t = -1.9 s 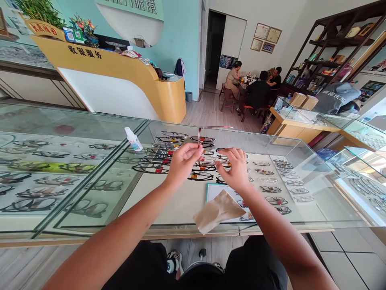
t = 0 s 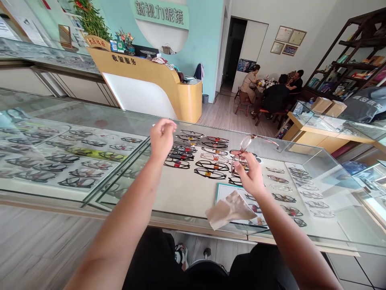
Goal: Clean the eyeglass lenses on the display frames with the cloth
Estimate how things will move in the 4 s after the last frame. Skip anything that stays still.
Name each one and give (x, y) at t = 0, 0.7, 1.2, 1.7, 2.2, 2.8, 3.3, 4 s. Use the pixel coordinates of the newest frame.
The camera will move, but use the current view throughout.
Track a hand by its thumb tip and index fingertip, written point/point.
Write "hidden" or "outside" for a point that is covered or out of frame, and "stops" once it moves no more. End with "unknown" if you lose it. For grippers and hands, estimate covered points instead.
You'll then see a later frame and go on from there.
clear pink-rimmed eyeglasses: (242, 150) (241, 151) (241, 150) (240, 150) (238, 151) (236, 153) (230, 156) (225, 164)
small white spray bottle: hidden hidden (182, 126) (212, 154) (203, 154) (205, 158) (210, 155) (212, 158)
right hand: (236, 162)/(233, 156) (236, 161)/(232, 157) (236, 160)/(232, 154) (233, 162)/(230, 157) (232, 164)/(228, 160) (231, 165)/(228, 161) (229, 168)/(222, 169) (226, 171)/(220, 177)

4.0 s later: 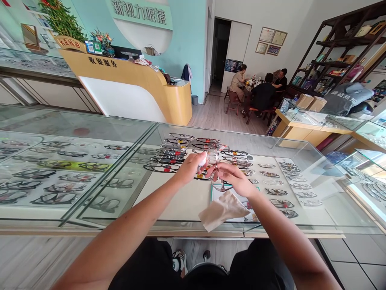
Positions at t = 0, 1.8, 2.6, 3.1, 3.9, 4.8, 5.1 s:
clear pink-rimmed eyeglasses: (215, 165) (239, 147) (242, 144) (247, 142) (237, 147) (247, 143) (257, 140)
small white spray bottle: (202, 160) hidden (143, 144) stops
beige cleaning cloth: (222, 210) (222, 210) (234, 204) (219, 159) (212, 158) (225, 162) (226, 157)
right hand: (216, 172)/(211, 178) (244, 153)/(233, 154) (246, 150)/(235, 150) (251, 146)/(240, 147) (238, 154)/(231, 156) (251, 148)/(241, 148) (258, 146)/(249, 144)

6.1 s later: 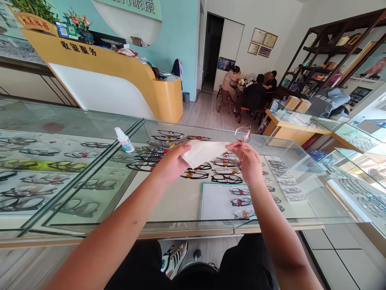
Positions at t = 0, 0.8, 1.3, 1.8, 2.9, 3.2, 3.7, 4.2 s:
clear pink-rimmed eyeglasses: (241, 143) (217, 163) (213, 165) (212, 166) stops
beige cleaning cloth: (203, 152) (207, 156) (209, 157) (211, 155) (210, 157) stops
left hand: (192, 146)/(201, 143) (200, 155)/(197, 159) (206, 152)/(192, 160) (209, 156)/(212, 152) (207, 154)/(209, 153) (212, 163)/(208, 161) (205, 151)/(207, 158) (211, 161)/(207, 158)
right hand: (242, 146)/(235, 147) (214, 167)/(205, 173) (211, 170)/(205, 179) (211, 169)/(204, 178) (211, 166)/(204, 180) (208, 168)/(203, 182) stops

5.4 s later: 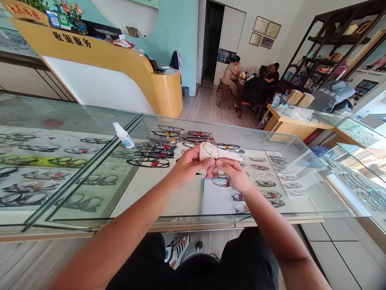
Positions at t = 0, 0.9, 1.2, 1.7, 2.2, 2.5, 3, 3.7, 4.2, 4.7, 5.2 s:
clear pink-rimmed eyeglasses: (215, 163) (208, 167) (213, 161) (221, 113) (227, 102) (220, 99) (211, 104) (249, 82) (237, 85) stops
beige cleaning cloth: (213, 153) (208, 159) (209, 152) (224, 112) (222, 96) (216, 95) (209, 102) (215, 109) (220, 114) stops
left hand: (218, 160)/(215, 159) (205, 148)/(204, 161) (205, 150)/(209, 154) (232, 101)/(219, 108) (220, 96)/(226, 92) (223, 104)/(219, 90) (198, 74)/(206, 101) (212, 91)/(211, 114) (229, 101)/(224, 119) (231, 112)/(226, 121) (233, 124)/(234, 113)
right hand: (216, 161)/(208, 175) (207, 168)/(200, 184) (216, 159)/(205, 175) (227, 121)/(216, 146) (236, 102)/(217, 130) (221, 102)/(208, 130) (212, 104)/(204, 129) (260, 84)/(232, 94) (244, 90)/(217, 92) (243, 87)/(217, 95) (244, 86)/(219, 94)

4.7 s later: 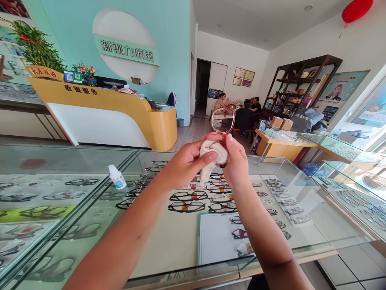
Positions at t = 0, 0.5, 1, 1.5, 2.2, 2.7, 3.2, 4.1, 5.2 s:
left hand: (220, 154)/(218, 158) (223, 163)/(224, 151) (226, 164)/(226, 143) (228, 161)/(225, 141) (219, 145)/(212, 161) (227, 159)/(223, 149) (225, 151)/(221, 149) (220, 146)/(222, 155) (228, 158)/(223, 158)
right hand: (228, 134)/(208, 140) (228, 133)/(210, 139) (227, 133)/(209, 136) (227, 135)/(208, 137) (224, 135)/(209, 137) (222, 135)/(210, 137) (222, 139)/(206, 146) (224, 139)/(209, 146) (217, 148)/(217, 152)

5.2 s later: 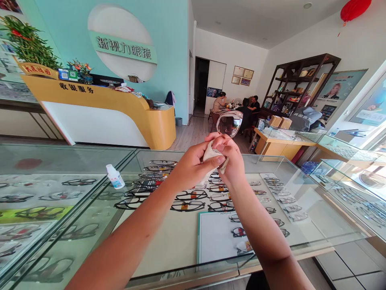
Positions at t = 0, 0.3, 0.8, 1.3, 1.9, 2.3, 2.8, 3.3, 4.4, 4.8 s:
clear pink-rimmed eyeglasses: (226, 136) (226, 136) (221, 134) (221, 133) (221, 133) (219, 133) (239, 127) (240, 127) (226, 134) (212, 151)
beige cleaning cloth: (212, 156) (213, 156) (213, 158) (212, 155) (212, 151) (211, 156) (209, 146) (218, 183) (233, 240) (233, 240)
left hand: (227, 157)/(222, 157) (230, 155)/(224, 152) (219, 144)/(219, 148) (218, 151)/(220, 152) (224, 151)/(221, 141) (212, 140)/(210, 155) (206, 138)/(211, 141) (227, 190)/(215, 192) (213, 169)/(208, 171) (206, 154)/(210, 122)
right hand: (216, 147)/(216, 151) (215, 147)/(215, 151) (222, 138)/(208, 146) (223, 134)/(210, 140) (223, 135)/(208, 139) (220, 136)/(205, 138) (244, 125)/(231, 125) (245, 126)/(229, 131) (231, 132)/(218, 149) (216, 149)/(213, 170)

